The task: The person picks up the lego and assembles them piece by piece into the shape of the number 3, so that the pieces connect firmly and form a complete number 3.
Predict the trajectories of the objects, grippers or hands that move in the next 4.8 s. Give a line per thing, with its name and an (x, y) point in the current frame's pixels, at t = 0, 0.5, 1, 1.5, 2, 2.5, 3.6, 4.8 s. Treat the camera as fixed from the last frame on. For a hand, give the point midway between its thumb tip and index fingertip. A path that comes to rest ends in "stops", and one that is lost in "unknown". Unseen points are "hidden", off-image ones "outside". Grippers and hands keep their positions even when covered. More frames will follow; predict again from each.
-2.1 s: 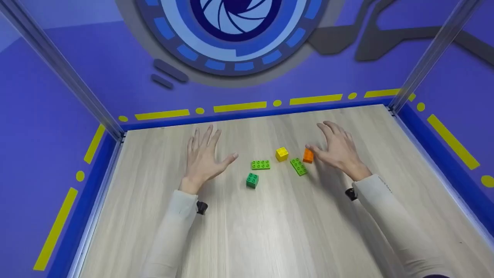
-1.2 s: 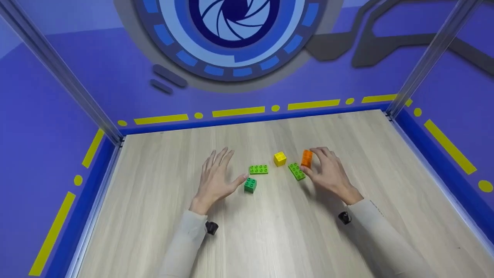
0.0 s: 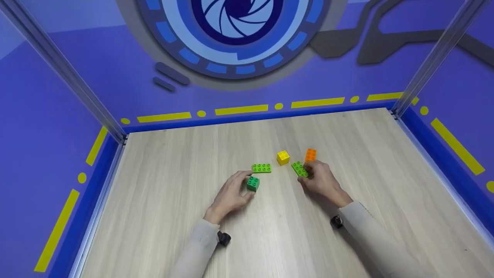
dark green square brick: (253, 184) (252, 184) (249, 179) (251, 178) (254, 179) (257, 181) (261, 183) (269, 185)
lime green flat plate: (299, 170) (298, 172) (293, 176) (290, 181) (285, 185) (281, 187) (275, 188) (277, 188)
left hand: (256, 185) (255, 184) (252, 181) (253, 180) (256, 181) (260, 182) (263, 185) (272, 186)
right hand: (303, 175) (302, 177) (299, 181) (296, 184) (293, 186) (288, 189) (281, 190) (282, 190)

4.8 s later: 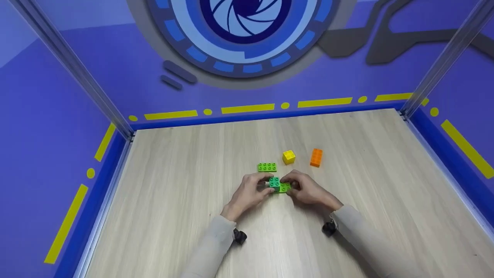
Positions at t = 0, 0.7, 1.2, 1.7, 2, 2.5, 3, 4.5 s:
dark green square brick: (274, 184) (276, 184) (276, 183) (279, 183) (281, 183) (283, 183) stops
left hand: (277, 185) (278, 186) (279, 186) (282, 186) (283, 186) (286, 186) stops

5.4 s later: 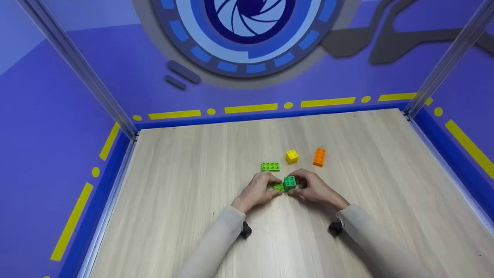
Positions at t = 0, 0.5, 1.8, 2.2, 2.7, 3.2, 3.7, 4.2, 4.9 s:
right hand: (291, 189) (291, 190) (316, 163) (320, 159) (322, 160) (324, 161) (321, 159) (321, 158) (314, 161)

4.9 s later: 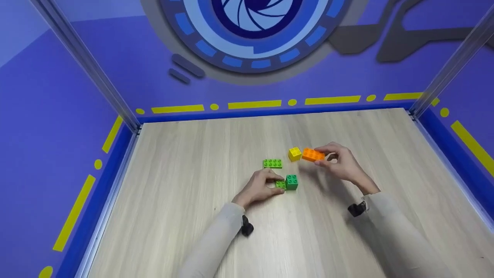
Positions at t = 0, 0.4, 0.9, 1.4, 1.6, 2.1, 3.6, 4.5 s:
orange rectangular brick: (313, 155) (306, 159) (297, 164) (292, 171) (291, 173) (289, 175) stops
right hand: (317, 159) (309, 162) (300, 168) (296, 174) (295, 175) (292, 177) (292, 181) (292, 181)

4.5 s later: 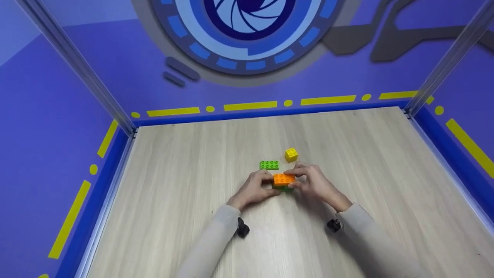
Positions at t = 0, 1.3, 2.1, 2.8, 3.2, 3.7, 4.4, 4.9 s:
left hand: (283, 192) (282, 182) stops
right hand: (289, 182) (289, 172) (290, 156) (291, 156) (294, 156) (295, 153) (295, 156) (293, 162)

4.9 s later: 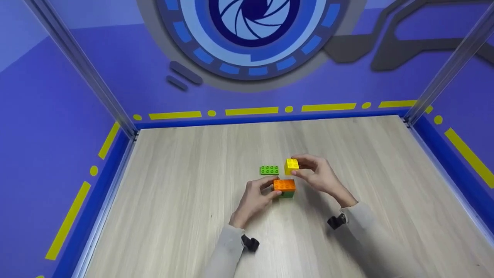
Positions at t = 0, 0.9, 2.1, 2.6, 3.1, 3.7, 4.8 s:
yellow square brick: (291, 166) (292, 171) (291, 178) stops
right hand: (294, 167) (295, 173) (293, 180) stops

